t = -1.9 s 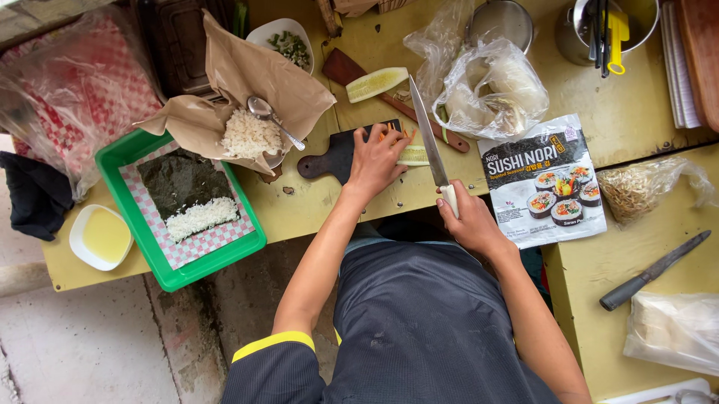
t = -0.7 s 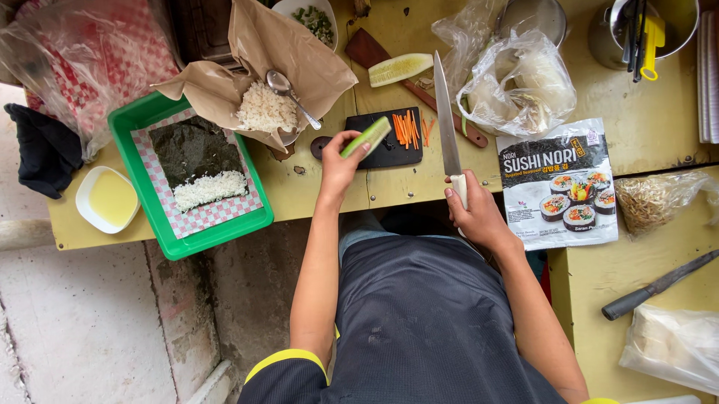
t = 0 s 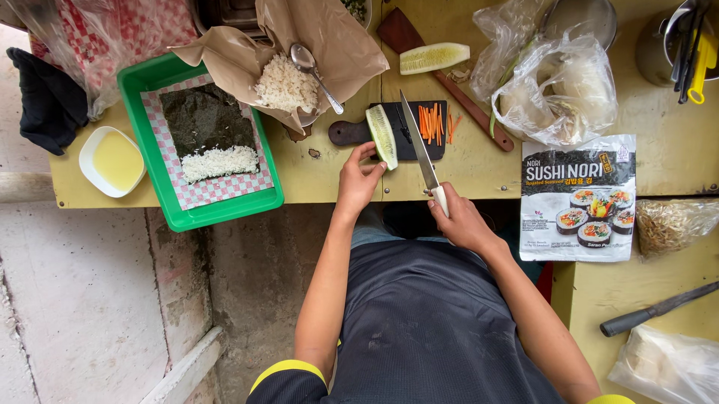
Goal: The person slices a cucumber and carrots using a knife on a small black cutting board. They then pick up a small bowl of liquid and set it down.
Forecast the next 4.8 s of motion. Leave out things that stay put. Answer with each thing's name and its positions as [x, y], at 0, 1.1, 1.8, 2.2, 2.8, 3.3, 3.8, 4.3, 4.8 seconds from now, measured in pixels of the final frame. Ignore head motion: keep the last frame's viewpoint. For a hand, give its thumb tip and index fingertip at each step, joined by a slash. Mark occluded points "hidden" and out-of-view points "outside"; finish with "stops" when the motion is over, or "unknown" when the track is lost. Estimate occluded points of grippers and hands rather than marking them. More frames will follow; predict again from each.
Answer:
white-handled kitchen knife: [425, 160] [414, 161] [405, 162] [403, 163] [404, 161] [404, 164] [425, 164] [431, 140] [425, 147]
halved cucumber piece: [382, 136] [383, 130] [386, 128] [385, 128] [385, 129] [385, 128] [396, 126] [403, 129] [402, 131]
left hand: [384, 164]/[373, 144] [381, 154]/[373, 112] [377, 146]/[372, 123] [375, 145]/[371, 126] [375, 146]/[373, 126] [375, 145]/[372, 127] [381, 132]/[379, 117] [400, 158]/[397, 113] [400, 149]/[400, 114]
right hand: [431, 202]/[434, 194] [426, 201]/[433, 189] [419, 202]/[426, 188] [419, 202]/[425, 189] [420, 201]/[426, 187] [419, 200]/[427, 188] [437, 211]/[446, 202] [432, 183]/[443, 180] [424, 187]/[434, 179]

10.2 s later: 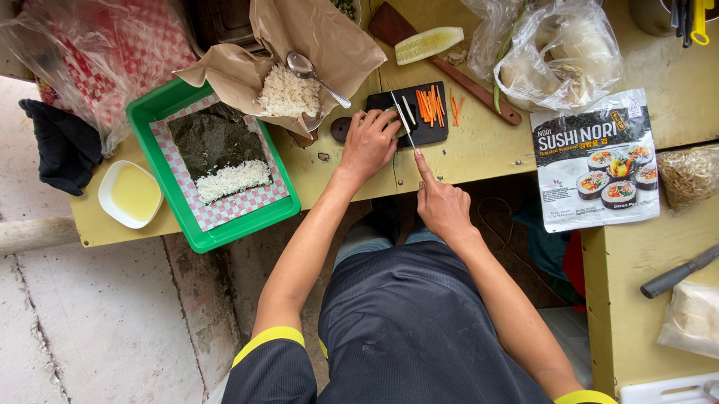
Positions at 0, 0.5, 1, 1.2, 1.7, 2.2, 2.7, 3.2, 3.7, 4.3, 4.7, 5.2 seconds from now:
left hand: [393, 143]/[397, 125] [392, 142]/[396, 125] [393, 140]/[391, 113] [394, 139]/[390, 113] [393, 140]/[388, 111] [393, 141]/[388, 113] [393, 141]/[388, 114] [394, 141]/[389, 113] [392, 141]/[388, 114] [394, 142]/[388, 116] stops

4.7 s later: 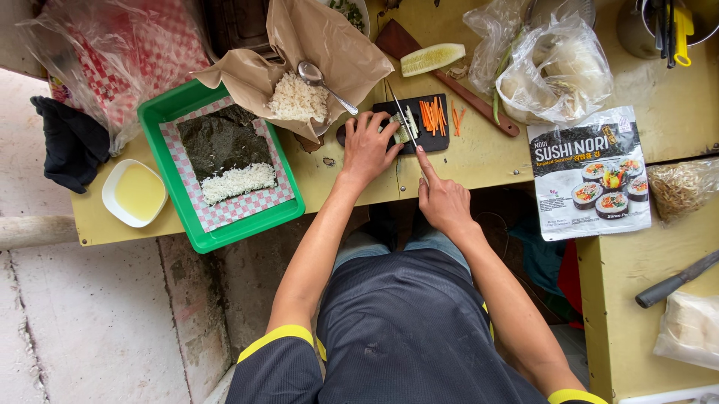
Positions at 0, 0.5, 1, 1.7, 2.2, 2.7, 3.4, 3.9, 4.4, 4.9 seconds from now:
white-handled kitchen knife: [412, 137] [412, 138] [411, 140] [409, 140] [408, 139] [411, 143] [411, 144] [415, 147] [426, 154] [426, 156]
left hand: [399, 147]/[396, 125] [399, 146]/[396, 126] [399, 145]/[395, 126] [398, 145]/[395, 126] [398, 146]/[396, 126] [399, 146]/[396, 126] [398, 148]/[395, 128] [393, 152]/[390, 131] [405, 138]/[399, 117] [400, 129]/[398, 113]
right hand: [422, 183]/[421, 146] [422, 184]/[419, 147] [421, 184]/[418, 146] [419, 185]/[416, 148] [418, 186]/[416, 148] [420, 191]/[419, 153] [421, 193]/[420, 155] [422, 191]/[423, 152] [432, 195]/[438, 156] [433, 197]/[437, 158]

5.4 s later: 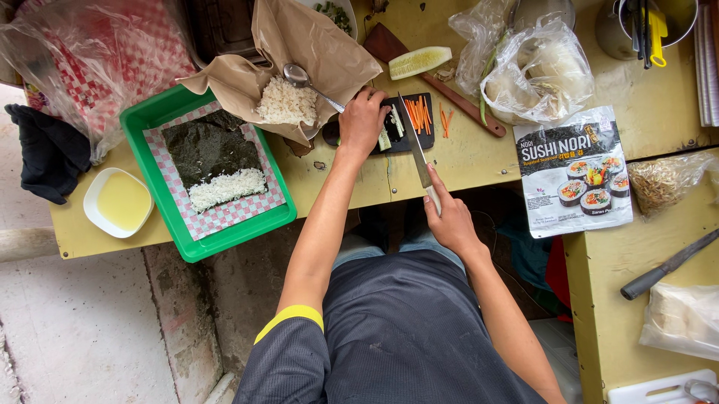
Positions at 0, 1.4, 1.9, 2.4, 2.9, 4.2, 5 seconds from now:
white-handled kitchen knife: [419, 158] [471, 134] [466, 127] [445, 127] [440, 124] [438, 162] [432, 167]
short cucumber chunk: hidden [358, 129] hidden hidden hidden [384, 114] [388, 111]
left hand: [387, 109]/[384, 99] [408, 127]/[404, 115] [394, 106]/[387, 96] [375, 112]/[381, 98] [370, 118]/[379, 102] [384, 120]/[385, 106] [390, 117]/[389, 101]
right hand: [427, 199]/[431, 161] [494, 166]/[480, 128] [492, 159]/[477, 122] [495, 146]/[461, 124] [493, 142]/[460, 122] [454, 191]/[449, 162] [447, 192]/[441, 164]

